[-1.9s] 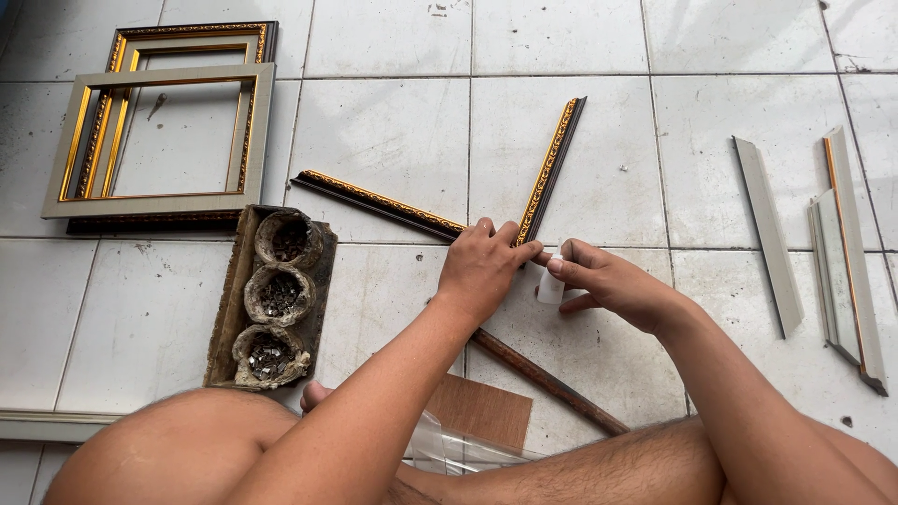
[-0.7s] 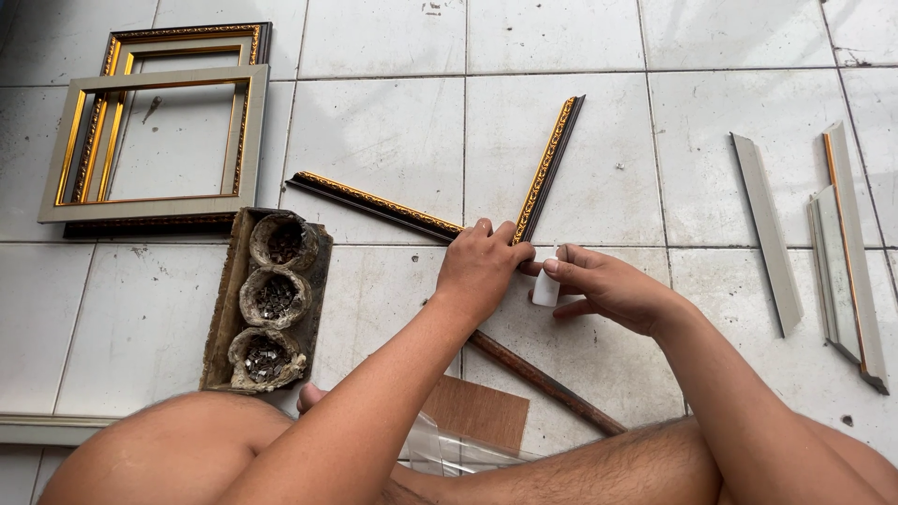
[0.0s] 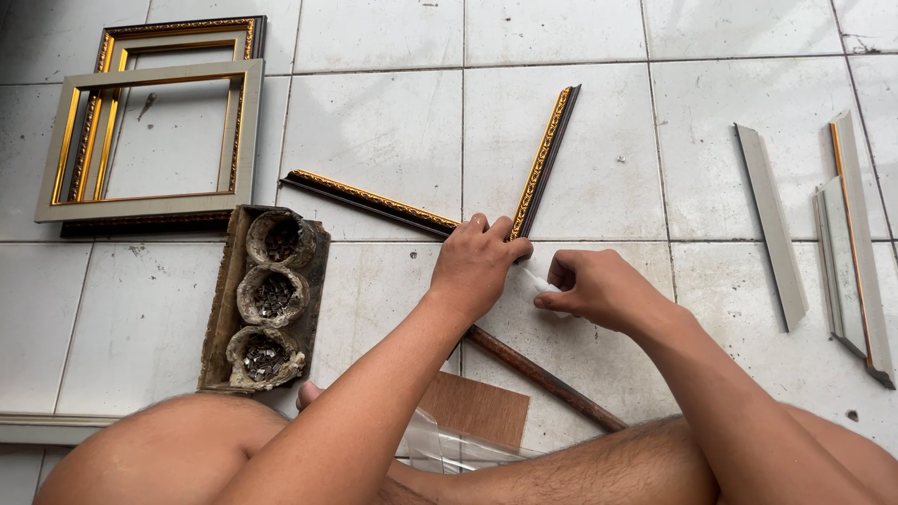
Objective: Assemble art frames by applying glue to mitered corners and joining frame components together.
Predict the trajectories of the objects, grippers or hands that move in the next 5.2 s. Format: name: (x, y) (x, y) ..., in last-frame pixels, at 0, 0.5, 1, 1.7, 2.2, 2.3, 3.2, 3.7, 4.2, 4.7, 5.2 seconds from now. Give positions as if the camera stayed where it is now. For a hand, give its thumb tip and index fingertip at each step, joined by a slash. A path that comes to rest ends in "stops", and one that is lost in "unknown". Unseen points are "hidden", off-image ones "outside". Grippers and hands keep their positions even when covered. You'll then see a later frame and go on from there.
small white glue bottle: (549, 293) (542, 289) (541, 288) (541, 286) (541, 284) (545, 287) (599, 227) stops
left hand: (504, 251)/(521, 254) (503, 251)/(521, 254) (503, 250)/(522, 253) (502, 250)/(520, 254) (501, 251)/(519, 253) (501, 250)/(519, 253) (498, 255)/(518, 257) (509, 262)/(519, 256) (514, 270)/(522, 260) (502, 266)/(523, 228) (461, 238)/(483, 220)
right hand: (542, 300)/(559, 292) (533, 294)/(555, 293) (533, 293)/(553, 291) (532, 289)/(553, 288) (532, 289)/(554, 288) (540, 294)/(560, 288) (591, 240)/(605, 218) (625, 251)/(645, 234) (624, 244)/(649, 239) (554, 272)/(574, 268) (550, 271)/(551, 262)

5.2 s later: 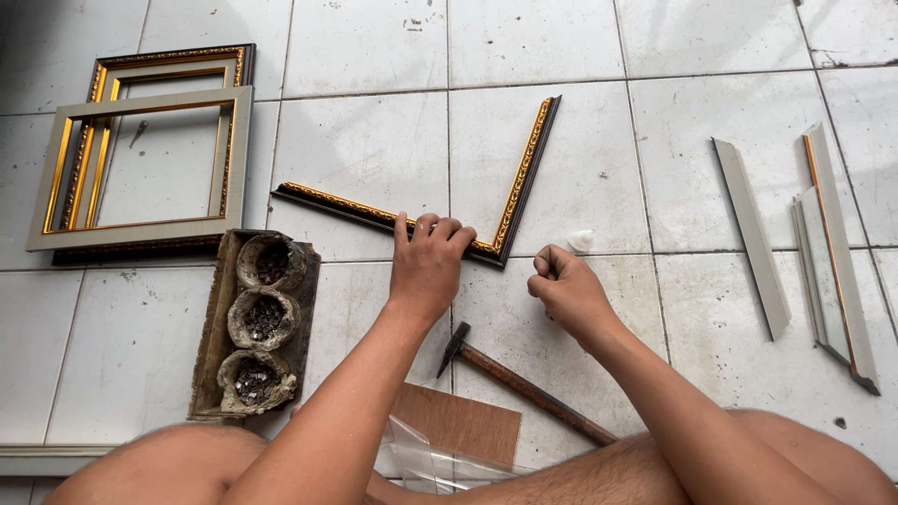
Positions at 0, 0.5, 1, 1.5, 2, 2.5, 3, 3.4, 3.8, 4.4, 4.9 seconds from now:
black and gold L-shaped frame section: (413, 229) (414, 244) (380, 296) (365, 344) (396, 330) (398, 344) (394, 326) (407, 322) (407, 325) (405, 328) (436, 311)
left hand: (448, 257)/(469, 239) (464, 274)/(487, 249) (421, 313)/(408, 309) (434, 445)/(413, 375) (448, 445)/(439, 395) (454, 434)/(443, 384) (450, 417)/(436, 365) (442, 435)/(436, 379) (448, 422)/(439, 367) (433, 469)/(385, 378) (471, 426)/(481, 395)
right hand: (535, 288)/(536, 279) (526, 239)/(505, 258) (464, 294)/(462, 304) (512, 490)/(500, 422) (514, 469)/(501, 401) (515, 445)/(500, 392) (511, 428)/(498, 389) (497, 439)/(498, 398) (497, 431)/(495, 394) (483, 442)/(488, 399) (450, 457)/(455, 410)

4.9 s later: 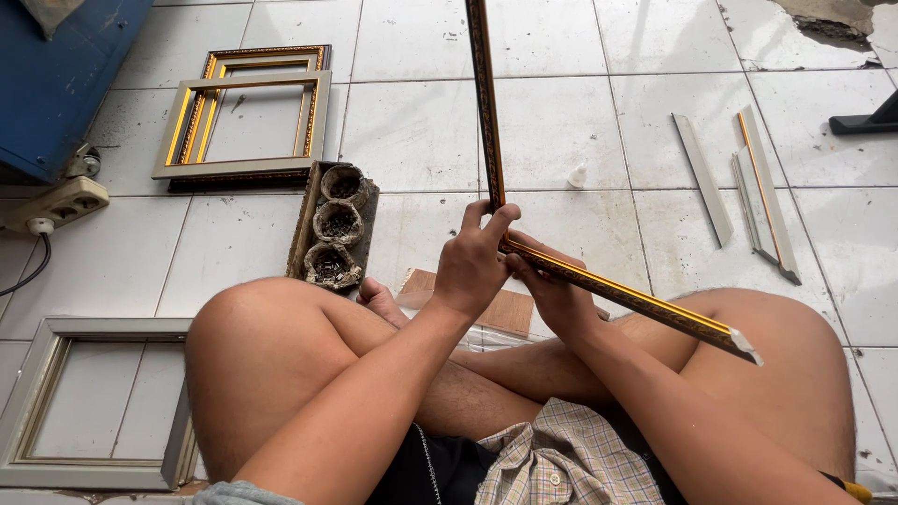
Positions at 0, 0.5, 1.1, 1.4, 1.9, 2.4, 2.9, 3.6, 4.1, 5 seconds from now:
black and gold L-shaped frame section: (492, 154) (483, 150) (478, 141) (486, 143) (477, 144) (479, 140) (458, 145) (487, 135) (502, 131) (518, 145)
small white glue bottle: (577, 177) (577, 177) (577, 177) (577, 177) (577, 177) (577, 177) (577, 177) (584, 173) (572, 197) (545, 247)
left hand: (508, 255)/(519, 212) (503, 238)/(508, 209) (501, 235)/(506, 203) (499, 241)/(511, 200) (500, 242)/(507, 203) (502, 240)/(504, 209) (498, 239)/(491, 207) (506, 235)/(509, 201) (499, 233)/(514, 202) (497, 244)/(523, 213)
right hand: (499, 252)/(501, 226) (500, 263)/(503, 231) (504, 257)/(499, 229) (509, 257)/(499, 233) (502, 261)/(499, 241) (511, 258)/(503, 229) (566, 203)/(554, 192) (579, 171)/(580, 162) (562, 205)/(558, 201) (529, 250)/(532, 243)

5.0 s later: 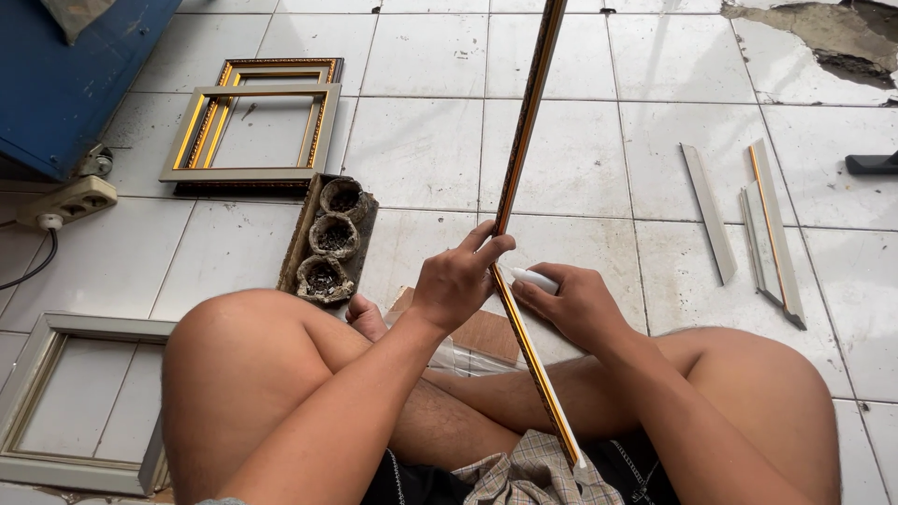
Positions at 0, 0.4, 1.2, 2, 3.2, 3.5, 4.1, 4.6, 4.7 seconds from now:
black and gold L-shaped frame section: (512, 175) (514, 174) (519, 173) (511, 172) (433, 182) (434, 176) (418, 177) (466, 175) (463, 185)
small white glue bottle: (535, 281) (537, 275) (538, 274) (538, 275) (573, 257) stops
left hand: (487, 273)/(513, 245) (487, 271)/(515, 244) (486, 271)/(517, 243) (489, 273)/(516, 242) (521, 275)/(487, 237) (518, 258)/(498, 239) (507, 257)/(481, 237) (514, 230)/(476, 206) (497, 218)/(465, 209)
right hand: (516, 283)/(522, 275) (517, 278)/(523, 272) (519, 278)/(526, 277) (521, 277)/(528, 282) (590, 227)/(595, 212) (499, 240)/(506, 225) (517, 269)/(516, 226) (559, 213)/(537, 210) (564, 214)/(542, 215)

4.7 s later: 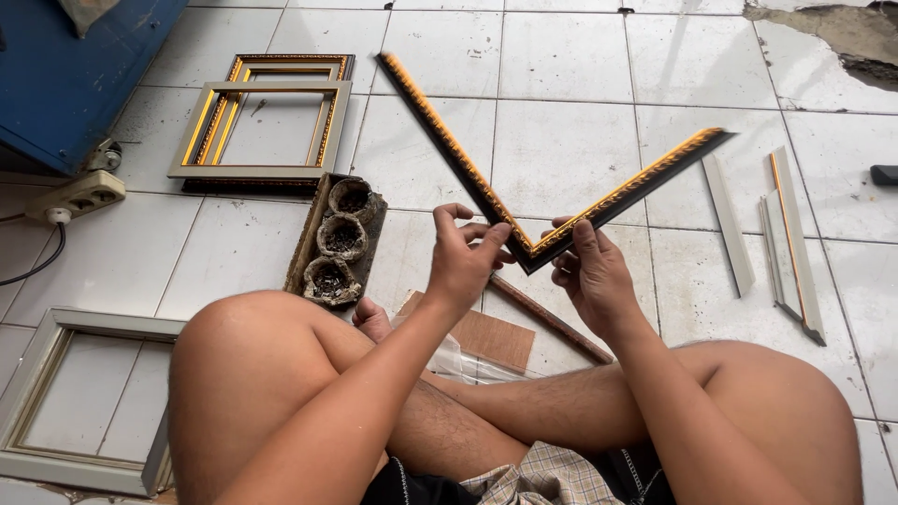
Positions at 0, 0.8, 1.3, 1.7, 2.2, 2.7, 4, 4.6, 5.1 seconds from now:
black and gold L-shaped frame section: (476, 189) (476, 205) (512, 207) (433, 227) (447, 237) stops
small white glue bottle: (587, 266) (587, 266) (587, 266) (587, 266) (537, 271) (537, 279) (539, 282) (586, 268) (586, 268)
left hand: (510, 225)/(477, 214) (504, 246)/(475, 216) (514, 252)/(507, 230) (461, 236)/(452, 232) (474, 251)/(460, 246) (477, 254)/(461, 248) (473, 252)/(460, 248) (468, 246)/(456, 246) (469, 243)/(457, 244)
right hand: (580, 221)/(555, 222) (553, 234)/(541, 231) (526, 250)/(513, 230) (602, 279)/(608, 244) (527, 281)/(530, 284) (519, 288)/(528, 283) (522, 291)/(529, 285) (580, 275)/(584, 257) (556, 256)/(557, 252)

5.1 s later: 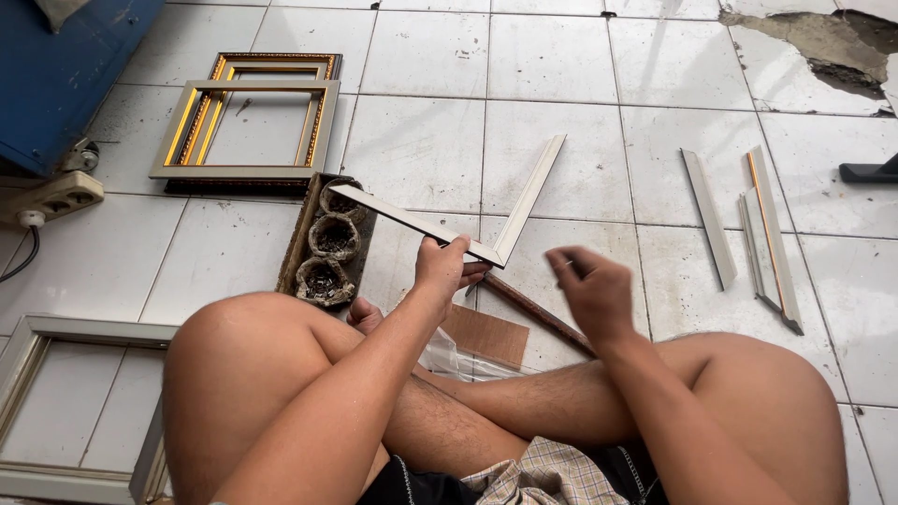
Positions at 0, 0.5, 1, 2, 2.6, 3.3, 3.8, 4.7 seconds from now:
black and gold L-shaped frame section: (442, 236) (445, 241) (430, 229) (458, 214) (452, 208) (478, 213) (470, 199) (470, 199)
left hand: (464, 242)/(451, 243) (467, 245)/(453, 246) (452, 237)/(434, 233) (481, 227)/(479, 224) (471, 217)/(469, 214) (499, 265)/(485, 252) (492, 265)/(493, 263) (495, 389)/(498, 374)
right hand: (551, 253)/(551, 249) (491, 285)/(493, 252) (525, 258)/(522, 286) (547, 236)/(528, 230) (522, 250)/(510, 255) (530, 253)/(517, 260) (528, 254)/(524, 242) (520, 376)/(516, 363)

